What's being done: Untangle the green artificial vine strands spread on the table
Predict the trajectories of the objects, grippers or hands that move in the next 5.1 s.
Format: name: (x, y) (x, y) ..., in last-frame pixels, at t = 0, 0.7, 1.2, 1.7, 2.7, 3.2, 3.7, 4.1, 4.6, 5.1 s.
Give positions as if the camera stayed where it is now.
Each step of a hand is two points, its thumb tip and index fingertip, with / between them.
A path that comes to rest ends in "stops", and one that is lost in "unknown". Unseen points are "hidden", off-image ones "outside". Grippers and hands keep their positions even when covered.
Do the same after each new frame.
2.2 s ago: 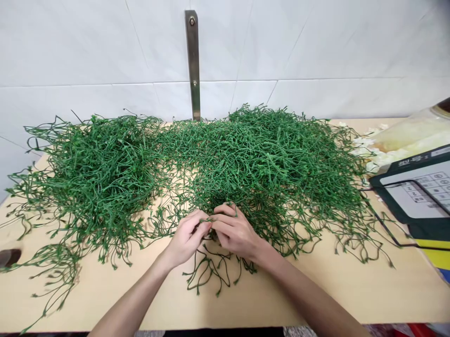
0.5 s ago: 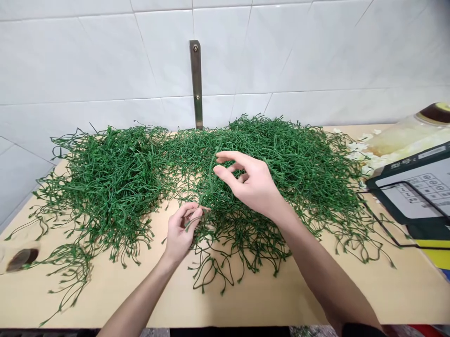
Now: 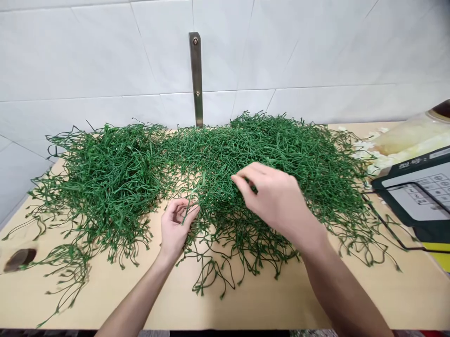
green artificial vine sprig: (188, 210) (198, 204) (205, 202) (198, 199) (201, 200) (201, 207) (205, 207) (201, 203) (201, 199) (204, 202)
left hand: (198, 208)/(191, 205) (201, 207)/(199, 206) (208, 207)/(203, 213) (202, 203)/(197, 206) (204, 208)/(198, 208) (203, 208)/(198, 207) (208, 210)/(202, 210) (205, 206)/(202, 207) (203, 205)/(200, 205) (205, 209)/(201, 203)
right hand: (234, 180)/(235, 182) (204, 206)/(212, 213) (210, 204)/(210, 214) (202, 203)/(201, 206) (203, 202)/(207, 213) (203, 212)/(207, 218) (211, 211)/(210, 218) (213, 201)/(210, 211) (204, 205)/(205, 210) (206, 208)/(206, 210)

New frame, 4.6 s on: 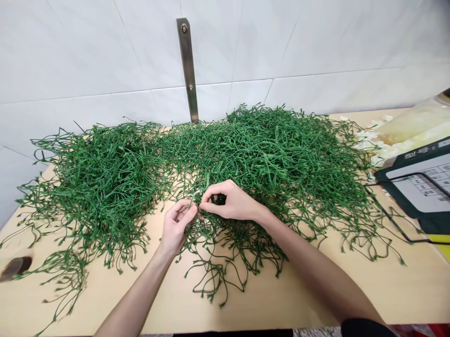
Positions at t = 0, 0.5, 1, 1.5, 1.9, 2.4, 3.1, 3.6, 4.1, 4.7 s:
green artificial vine sprig: (196, 200) (200, 203) (203, 206) (203, 204) (197, 204) (200, 205) (200, 208) (201, 207) (197, 202) (202, 197)
left hand: (198, 207)/(196, 206) (201, 210)/(197, 204) (203, 213)/(203, 213) (202, 209)/(200, 211) (199, 208)/(196, 206) (200, 208)/(200, 214) (202, 211)/(197, 214) (203, 210)/(196, 216) (195, 206)/(196, 208) (200, 210)/(198, 206)
right hand: (200, 207)/(202, 211) (202, 210)/(202, 212) (207, 213)/(217, 217) (210, 205)/(206, 219) (197, 212)/(198, 215) (205, 211)/(206, 218) (207, 207)/(207, 216) (207, 206)/(210, 217) (204, 203)/(204, 211) (202, 207)/(205, 213)

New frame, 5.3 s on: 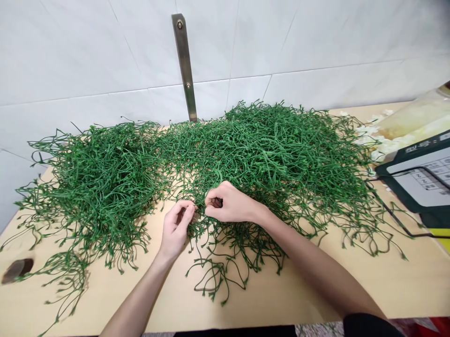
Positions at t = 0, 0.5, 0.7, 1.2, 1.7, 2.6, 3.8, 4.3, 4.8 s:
green artificial vine sprig: (200, 204) (201, 204) (196, 202) (195, 202) (197, 202) (192, 200) (190, 202) (200, 206) (200, 207)
left hand: (195, 207)/(196, 210) (196, 208)/(196, 211) (190, 204)/(190, 208) (193, 206)/(193, 209) (196, 208)/(196, 224) (191, 202)/(193, 216) (187, 205)/(185, 202) (194, 214)/(193, 212) (192, 214)/(192, 213)
right hand: (208, 210)/(218, 215) (207, 205)/(208, 215) (208, 196)/(203, 209) (200, 204)/(202, 212) (199, 215)/(205, 217) (207, 197)/(195, 196) (198, 205)/(213, 216) (206, 215)/(218, 220) (203, 216)/(215, 220)

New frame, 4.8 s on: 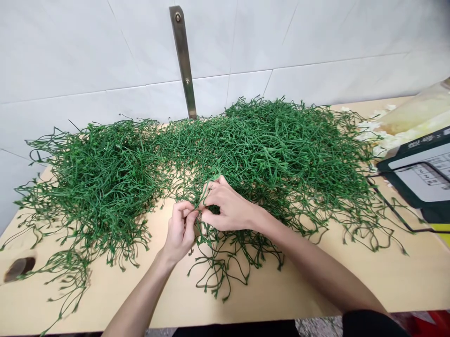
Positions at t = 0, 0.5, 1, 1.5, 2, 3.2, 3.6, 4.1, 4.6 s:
green artificial vine sprig: (201, 204) (195, 198) (195, 203) (199, 204) (199, 201) (196, 197) (205, 193) (203, 185) (215, 200)
left hand: (193, 212)/(192, 211) (192, 202)/(186, 202) (195, 208)/(190, 206) (196, 212)/(194, 211) (196, 211)/(193, 209) (191, 205)/(185, 204) (196, 205)/(190, 204) (196, 207)/(193, 204) (202, 210)/(198, 210)
right hand: (204, 213)/(216, 217) (208, 195)/(209, 207) (196, 211)/(204, 221) (205, 213)/(216, 216) (201, 207)/(216, 217) (209, 197)/(207, 208) (194, 212)/(207, 219) (199, 207)/(205, 217) (204, 214)/(213, 216)

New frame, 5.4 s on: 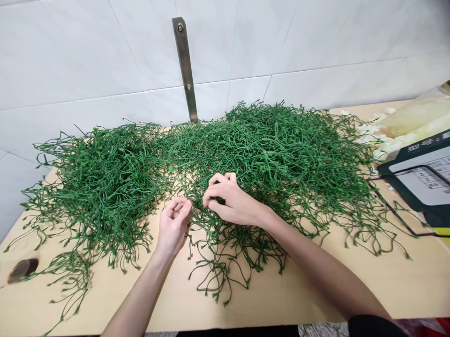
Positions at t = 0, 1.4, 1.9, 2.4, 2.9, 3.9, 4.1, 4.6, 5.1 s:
green artificial vine sprig: (195, 198) (195, 205) (188, 201) (187, 201) (189, 198) (189, 201) (186, 200) (185, 201) (181, 202)
left hand: (194, 203)/(189, 203) (196, 212)/(198, 225) (189, 204)/(193, 216) (191, 206)/(196, 215) (189, 200)/(191, 209) (194, 205)/(194, 213) (190, 203)/(192, 213) (189, 205)/(193, 211) (197, 211)/(199, 221)
right hand: (208, 202)/(207, 214) (207, 208)/(210, 218) (197, 214)/(205, 213) (202, 211)/(208, 214) (208, 200)/(205, 207) (198, 207)/(203, 211) (197, 209)/(201, 210) (200, 210)/(197, 214) (205, 202)/(200, 207)

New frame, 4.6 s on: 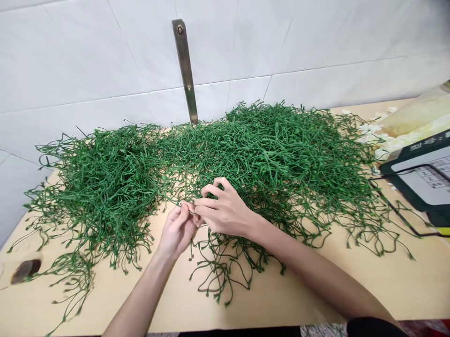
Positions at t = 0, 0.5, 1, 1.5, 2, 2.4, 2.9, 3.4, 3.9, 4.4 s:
green artificial vine sprig: (186, 201) (181, 203) (185, 202) (195, 200) (195, 202) (197, 206) (142, 184) hidden hidden hidden
thin branched green vine stem: hidden hidden hidden hidden hidden hidden hidden (164, 170) (170, 114) (172, 153)
left hand: (190, 205)/(194, 212) (197, 211)/(200, 222) (193, 206)/(194, 223) (196, 210)/(200, 209) (195, 211)/(198, 213) (198, 212)/(205, 218) (125, 196)/(129, 197) (88, 150)/(108, 132) (188, 161)/(174, 154) (176, 156)/(179, 148)
right hand: (200, 210)/(198, 215) (205, 203)/(201, 207) (202, 211)/(203, 213) (201, 207)/(199, 203) (201, 206)/(207, 210) (204, 211)/(210, 217) (213, 189)/(199, 173) (202, 195)/(190, 192) (215, 170)/(208, 172) (219, 173)/(214, 168)

